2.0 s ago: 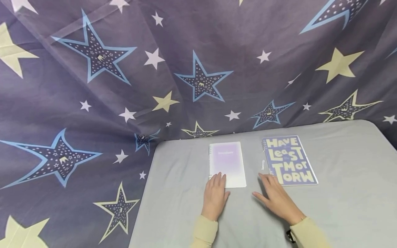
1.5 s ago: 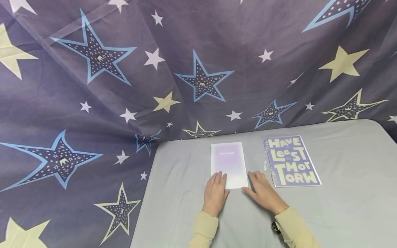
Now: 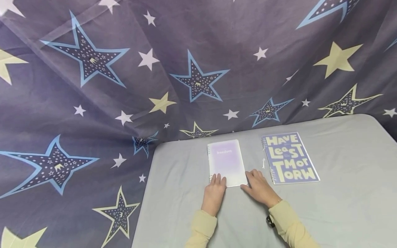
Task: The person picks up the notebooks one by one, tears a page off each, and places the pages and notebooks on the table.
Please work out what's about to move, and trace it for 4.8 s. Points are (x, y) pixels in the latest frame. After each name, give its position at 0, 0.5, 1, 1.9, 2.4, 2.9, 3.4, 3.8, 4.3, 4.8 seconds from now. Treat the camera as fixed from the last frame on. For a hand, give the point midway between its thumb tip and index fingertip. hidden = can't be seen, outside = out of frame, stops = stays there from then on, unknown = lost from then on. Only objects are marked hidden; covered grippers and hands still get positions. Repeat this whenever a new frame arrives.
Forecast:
light purple and white spiral notebook: (226, 163) (226, 163) (227, 163) (225, 163) (226, 163) (225, 162) (221, 162) (219, 163) (216, 164) (213, 163)
left hand: (219, 181) (219, 182) (219, 183) (217, 181) (219, 182) (216, 181) (212, 180) (210, 178) (202, 171) (195, 171)
right hand: (237, 178) (238, 179) (238, 179) (236, 172) (235, 176) (227, 173) (220, 168) (214, 168) (203, 170) (196, 177)

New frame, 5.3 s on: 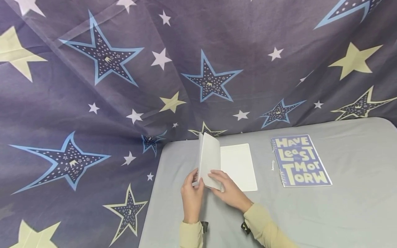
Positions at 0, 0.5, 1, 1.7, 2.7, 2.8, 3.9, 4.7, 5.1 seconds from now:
left hand: (194, 173) (188, 176) (184, 178) (185, 183) (208, 175) (213, 176) unknown
right hand: (205, 181) (206, 185) (205, 190) (206, 195) (220, 170) (224, 167) (235, 154) (239, 146) (238, 147)

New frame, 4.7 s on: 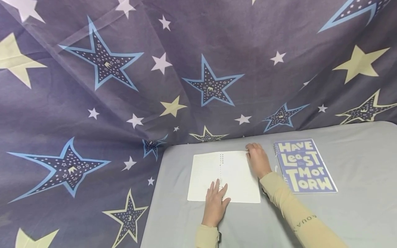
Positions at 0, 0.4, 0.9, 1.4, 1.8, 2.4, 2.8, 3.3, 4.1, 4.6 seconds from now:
white lined notebook page: (241, 176) (241, 176) (240, 176) (240, 176) (240, 177) (238, 176) (236, 175) (237, 174) (235, 177) (234, 185)
left hand: (223, 190) (224, 190) (224, 190) (224, 189) (217, 178) (215, 166) stops
right hand: (241, 150) (240, 151) (238, 151) (237, 152) (234, 159) (230, 169) (228, 174) (226, 178) (228, 183) (228, 195)

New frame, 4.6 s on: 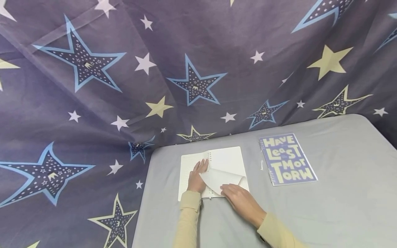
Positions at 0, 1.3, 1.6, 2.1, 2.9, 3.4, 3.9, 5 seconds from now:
white lined notebook page: (222, 181) (223, 206) (224, 213) (225, 222) (228, 229) (215, 224) (210, 212) (225, 222)
left hand: (204, 163) (205, 165) (204, 162) (204, 162) (200, 165) (198, 186) (188, 203) (201, 217)
right hand: (217, 192) (219, 241) outside outside outside (210, 229) (210, 206) (222, 191)

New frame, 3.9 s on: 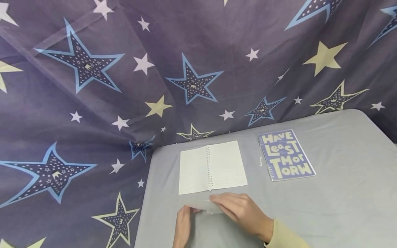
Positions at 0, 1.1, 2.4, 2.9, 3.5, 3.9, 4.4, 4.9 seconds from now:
white lined notebook page: (210, 207) (224, 217) (228, 223) stops
left hand: (189, 200) (202, 214) (206, 221) (196, 215) (184, 191) (181, 188) (180, 187) (178, 187)
right hand: (208, 201) (222, 187) (226, 192) (223, 187) (208, 182) (201, 184) (198, 186) (198, 186)

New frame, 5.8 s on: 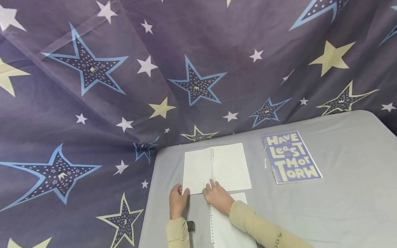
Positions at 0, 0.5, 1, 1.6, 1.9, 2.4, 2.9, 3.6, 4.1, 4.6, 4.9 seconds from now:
light purple and white spiral notebook: (215, 168) (215, 168) (215, 168) (215, 167) (216, 167) (216, 167) (218, 166) (220, 165) (223, 164) (227, 164) (230, 164)
left hand: (179, 186) (178, 183) (178, 183) (178, 178) (180, 176) (181, 171) (184, 169) (193, 170) (203, 171) (214, 172) (217, 174)
right hand: (203, 191) (203, 190) (201, 188) (190, 182) (189, 181) (190, 180) (192, 178) (199, 177) (206, 176) (213, 176) (218, 175)

